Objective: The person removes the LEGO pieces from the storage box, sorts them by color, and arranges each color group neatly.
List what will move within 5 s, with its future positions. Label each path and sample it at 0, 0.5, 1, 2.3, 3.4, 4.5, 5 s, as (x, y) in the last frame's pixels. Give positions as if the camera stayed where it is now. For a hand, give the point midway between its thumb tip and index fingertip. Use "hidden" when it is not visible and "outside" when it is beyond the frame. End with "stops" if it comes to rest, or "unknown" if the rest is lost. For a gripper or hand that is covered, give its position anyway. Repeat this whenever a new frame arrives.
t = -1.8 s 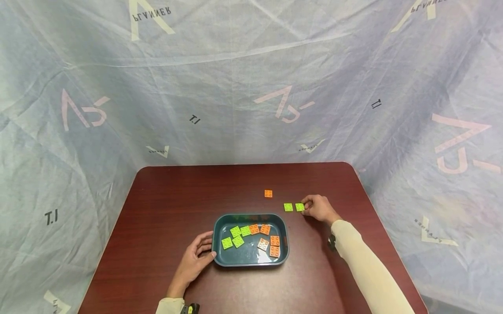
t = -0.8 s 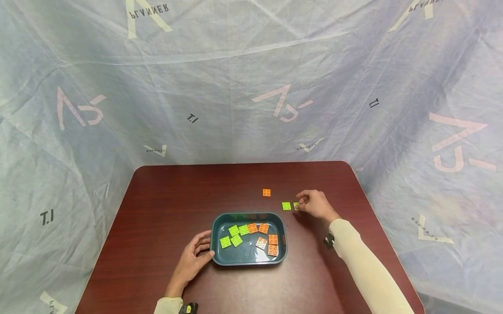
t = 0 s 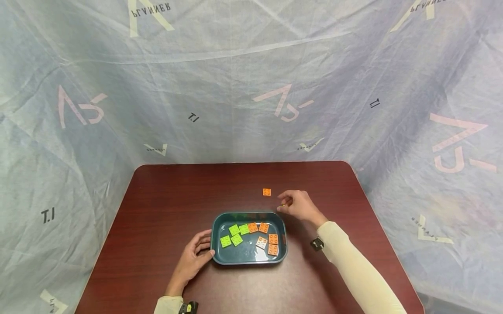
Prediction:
right hand: (279, 205) (265, 213) (249, 224) (231, 239) (226, 241) stops

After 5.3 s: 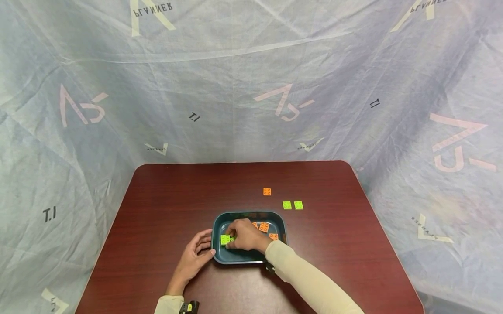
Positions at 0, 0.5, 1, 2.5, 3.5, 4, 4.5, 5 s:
lime green square LEGO piece: (225, 239) (227, 237) (234, 234) (266, 215) (291, 206) (302, 205) (310, 206) (311, 206)
right hand: (226, 243) (227, 240) (234, 238) (268, 217) (294, 207) (305, 206) (313, 207) (313, 207)

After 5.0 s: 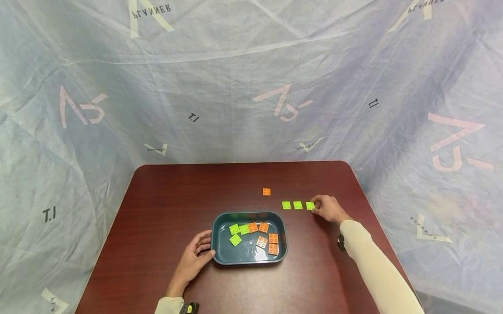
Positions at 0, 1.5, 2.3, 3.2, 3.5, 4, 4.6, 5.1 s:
right hand: (312, 207) (312, 206) (307, 204) (280, 209) (270, 214) (250, 224) (239, 235) (236, 240)

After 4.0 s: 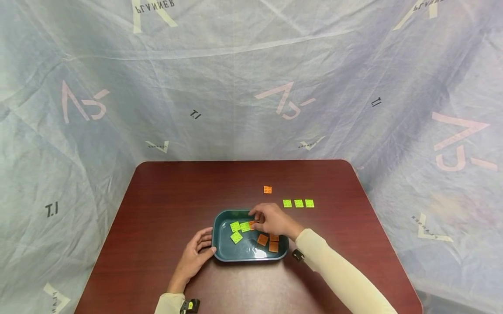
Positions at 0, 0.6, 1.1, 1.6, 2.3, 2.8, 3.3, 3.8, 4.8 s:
lime green square LEGO piece: (237, 237) (237, 237) (237, 237) (235, 239) (234, 241) (235, 239) (243, 230) (247, 221) (268, 208)
right hand: (251, 222) (240, 233) (237, 238) (236, 241) (236, 242) (236, 241) (243, 232) (248, 223) (270, 210)

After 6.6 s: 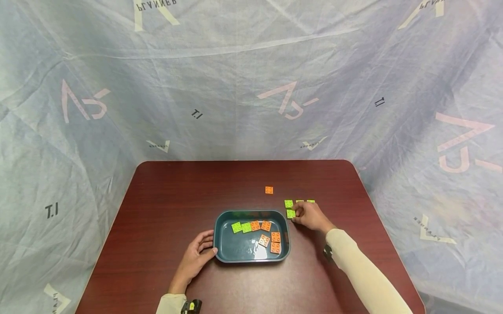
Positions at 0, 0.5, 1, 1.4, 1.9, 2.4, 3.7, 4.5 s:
right hand: (293, 216) (293, 216) (293, 217) (293, 216) (295, 210) (286, 209) (246, 225) (237, 229)

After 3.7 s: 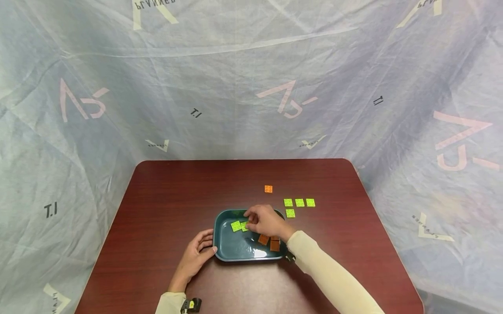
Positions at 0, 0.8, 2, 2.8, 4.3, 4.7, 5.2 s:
lime green square LEGO piece: (236, 226) (236, 226) (236, 228) (237, 229) (253, 222) (265, 219) (282, 214)
right hand: (246, 223) (236, 228) (237, 231) (238, 232) (254, 224) (267, 222) (283, 217)

